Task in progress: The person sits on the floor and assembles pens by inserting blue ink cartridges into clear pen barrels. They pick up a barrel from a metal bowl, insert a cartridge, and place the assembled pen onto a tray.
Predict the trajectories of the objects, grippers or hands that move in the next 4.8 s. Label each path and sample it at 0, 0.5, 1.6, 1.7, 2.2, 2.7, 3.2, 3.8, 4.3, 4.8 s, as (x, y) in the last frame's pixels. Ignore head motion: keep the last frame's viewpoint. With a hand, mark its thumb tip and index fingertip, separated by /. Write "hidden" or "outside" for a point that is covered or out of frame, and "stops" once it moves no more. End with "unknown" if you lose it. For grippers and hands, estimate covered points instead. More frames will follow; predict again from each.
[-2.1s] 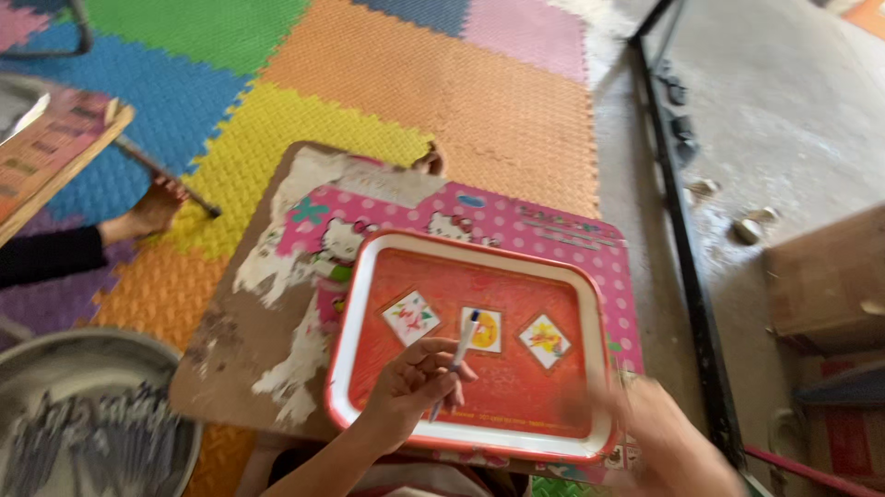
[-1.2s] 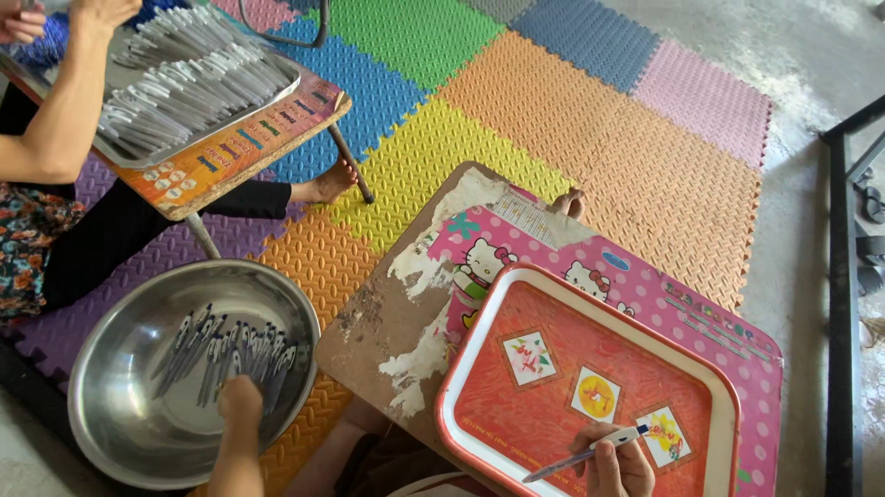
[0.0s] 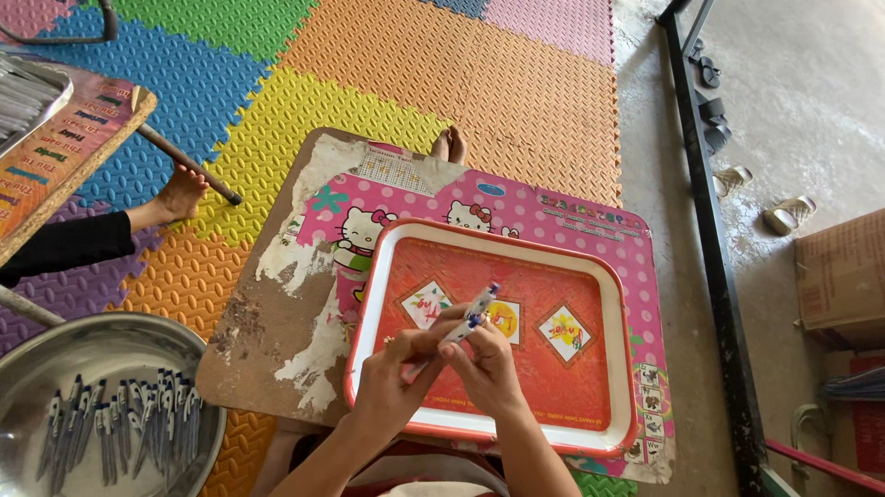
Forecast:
white and blue click pen: (449, 342) (525, 340) (557, 432) (547, 429) (565, 421) (569, 391) (572, 408) (576, 352) (598, 357) (631, 405)
clear pen with white clip: (463, 322) (436, 335) (447, 370) (449, 375) (471, 379) (500, 387) (498, 384) (477, 369) (481, 375) (425, 340)
left hand: (445, 360)/(435, 340) (435, 338)/(446, 326) (437, 387)/(466, 346) (438, 389)/(468, 349) (453, 398)/(475, 358) (488, 414)/(499, 360) (488, 408)/(500, 358) (466, 376)/(488, 364) (467, 381)/(498, 390) (419, 356)/(437, 355)
right hand: (446, 347)/(432, 341) (557, 330)/(532, 324) (504, 414)/(506, 397) (479, 402)/(495, 395) (493, 398)/(503, 394) (527, 397)/(529, 389) (517, 397)/(529, 390) (536, 314)/(496, 307) (532, 321)/(509, 323) (645, 370)/(646, 350)

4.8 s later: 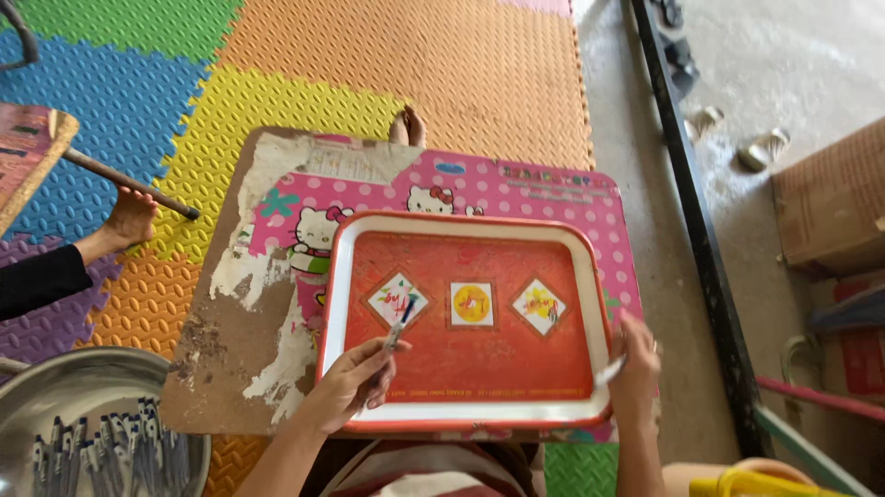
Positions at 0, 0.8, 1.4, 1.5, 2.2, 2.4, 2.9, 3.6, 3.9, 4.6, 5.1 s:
white and blue click pen: (611, 370) (660, 360) (673, 331) (666, 336) (549, 356) (572, 361) (563, 380) (553, 398) (571, 371) (653, 345) (557, 341)
clear pen with white clip: (393, 337) (131, 307) (158, 274) (151, 275) (198, 304) (392, 333) (462, 364) (443, 366) (429, 362) (392, 340) (379, 310)
blue pen plunger: hidden hidden hidden hidden hidden hidden hidden hidden (485, 338) (539, 282) (499, 312)
thin blue ink cartridge: hidden hidden hidden hidden hidden hidden hidden hidden hidden (451, 328) (399, 354)
red and white tray: (467, 318) (467, 318) (429, 307) (423, 311) (412, 306) (436, 316) (445, 319) stops
left hand: (389, 354)/(408, 350) (138, 319)/(154, 297) (160, 277)/(181, 281) (152, 282)/(173, 285) (213, 323)/(243, 319) (392, 352)/(413, 340) (453, 378)/(469, 356) (429, 381)/(448, 350) (422, 376)/(438, 350) (385, 358)/(401, 322) (388, 318)/(390, 310)
right hand: (621, 334)/(621, 313) (668, 338)/(673, 326) (648, 312)/(643, 314) (642, 319)/(630, 323) (544, 337)/(563, 313) (565, 343)/(584, 320) (503, 334)/(492, 341) (485, 354)/(480, 341) (510, 318)/(507, 324) (589, 262)/(554, 256) (513, 311)/(506, 305)

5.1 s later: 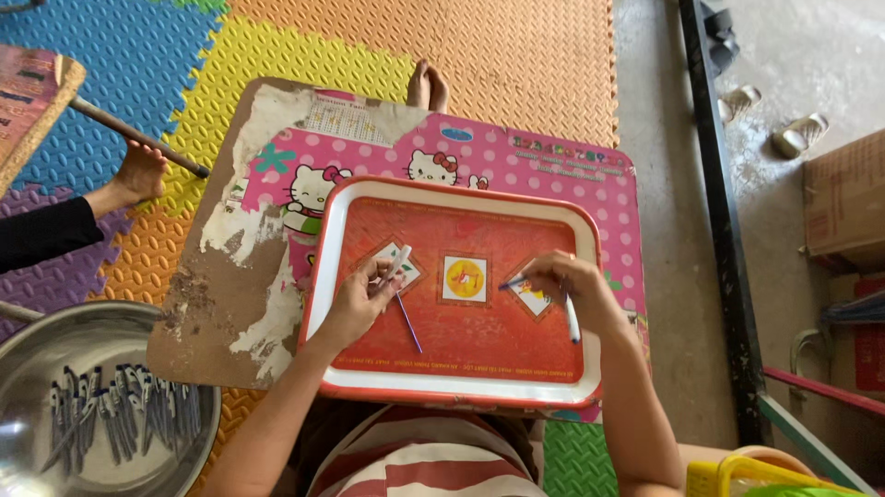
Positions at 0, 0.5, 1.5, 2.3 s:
white and blue click pen: (571, 315) (570, 398) (543, 245) (483, 294)
clear pen with white clip: (389, 275) (378, 279) (353, 304) (409, 255)
blue pen plunger: (514, 282) (547, 368) (556, 384) (556, 384)
thin blue ink cartridge: (409, 324) (409, 324) (526, 214) (528, 221)
left hand: (398, 282)/(400, 275) (369, 282)/(383, 275) (355, 289)/(364, 281) (406, 250)/(414, 238)
right hand: (527, 283)/(521, 276) (558, 377)/(557, 363) (543, 222)/(546, 216) (434, 280)/(424, 271)

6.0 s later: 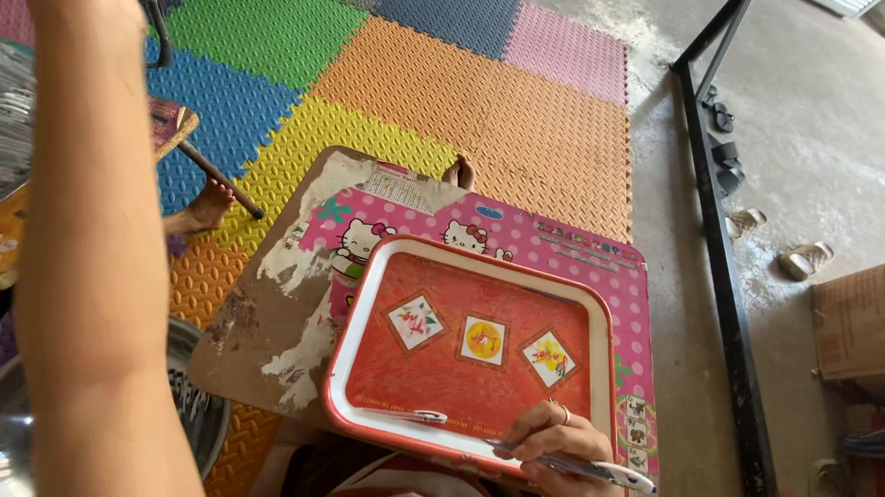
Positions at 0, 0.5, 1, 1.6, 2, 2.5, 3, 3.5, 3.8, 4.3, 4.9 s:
white and blue click pen: (581, 467) (598, 425) (571, 444) (585, 413) (578, 387) (572, 377) (567, 366) (589, 320) (652, 335) (577, 494) (555, 437)
clear pen with white clip: hidden (470, 396) (470, 399) (486, 411) (498, 414) (491, 396) (455, 370) (441, 399) (434, 409) (418, 389) (447, 397)
blue pen plunger: hidden hidden hidden hidden hidden hidden hidden (489, 322) (542, 308) (545, 442) (548, 445)
left hand: (267, 99)/(269, 93) (469, 417)/(485, 347) (466, 418)/(482, 352) (488, 443)/(495, 365) (496, 440)/(514, 363) (494, 422)/(504, 350) (452, 377)/(478, 341) (444, 396)/(482, 361) (432, 411)/(462, 388) (421, 389)/(443, 375) (445, 404)/(467, 391)
right hand: (522, 464)/(516, 461) (546, 422)/(539, 413) (506, 418)/(509, 408) (520, 409)/(527, 401) (536, 401)/(535, 392) (523, 388)/(524, 378) (510, 314)/(488, 306) (502, 291)/(489, 301) (568, 299)/(559, 291) (562, 439)/(554, 434) (518, 410)/(513, 372)

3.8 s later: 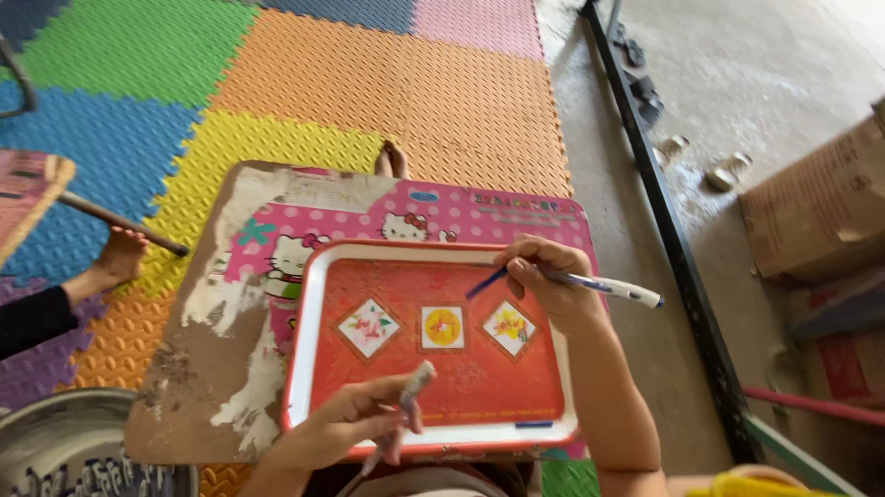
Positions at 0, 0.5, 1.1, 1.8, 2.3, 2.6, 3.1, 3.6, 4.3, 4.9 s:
white and blue click pen: (595, 284) (565, 446) (528, 405) (475, 348) (461, 360) (473, 374) (485, 368) (517, 277) (493, 300) (428, 405)
clear pen with white clip: (401, 414) (402, 380) (405, 404) (378, 323) (330, 304) (289, 279) hidden hidden outside (352, 412)
blue pen plunger: (487, 283) (526, 406) (527, 409) (529, 414) (529, 414) (529, 414) (529, 414) (529, 414) (529, 414) hidden
thin blue ink cartridge: hidden hidden hidden hidden (407, 336) (414, 347) (459, 293) (490, 256) (501, 268) (501, 268)
left hand: (399, 417)/(426, 384) (386, 395)/(407, 374) (413, 405)/(433, 385) (394, 312)/(407, 299) (366, 281)/(374, 282) (353, 286)/(358, 294) (391, 336)/(397, 332) (368, 249)/(366, 241) (163, 383)/(171, 381) (65, 445)/(27, 443)
right hand: (509, 268)/(499, 263) (541, 399)/(532, 396) (487, 389)/(475, 352) (433, 332)/(427, 327) (420, 351)/(414, 345) (429, 356)/(425, 350) (475, 345)/(462, 334) (508, 260)/(507, 257) (477, 267)/(465, 269) (410, 389)/(399, 386)

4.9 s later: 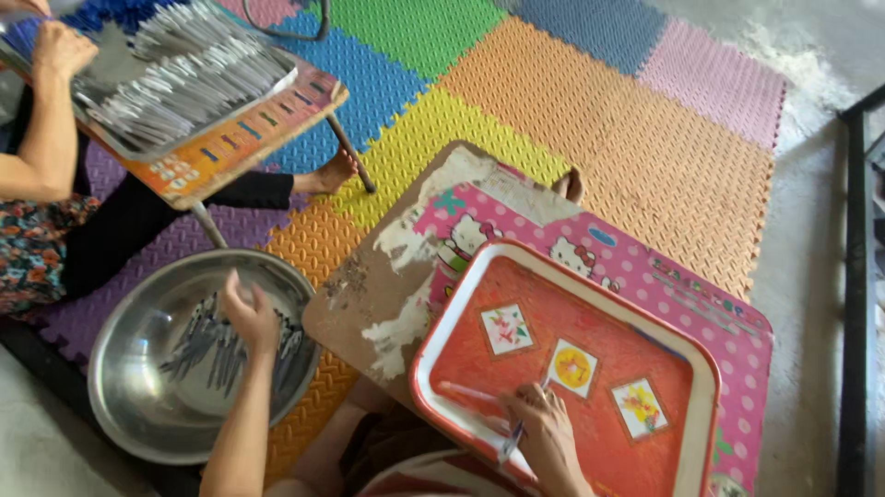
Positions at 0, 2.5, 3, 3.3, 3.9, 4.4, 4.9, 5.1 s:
white and blue click pen: (517, 431) hidden hidden hidden (616, 451) (609, 444) (629, 417) (615, 455)
clear pen with white clip: (477, 396) hidden hidden (502, 419) (502, 419) (502, 419) hidden hidden
clear pen with white clip: hidden hidden (550, 375) (511, 350) (506, 354) (513, 359) (531, 379) (531, 379)

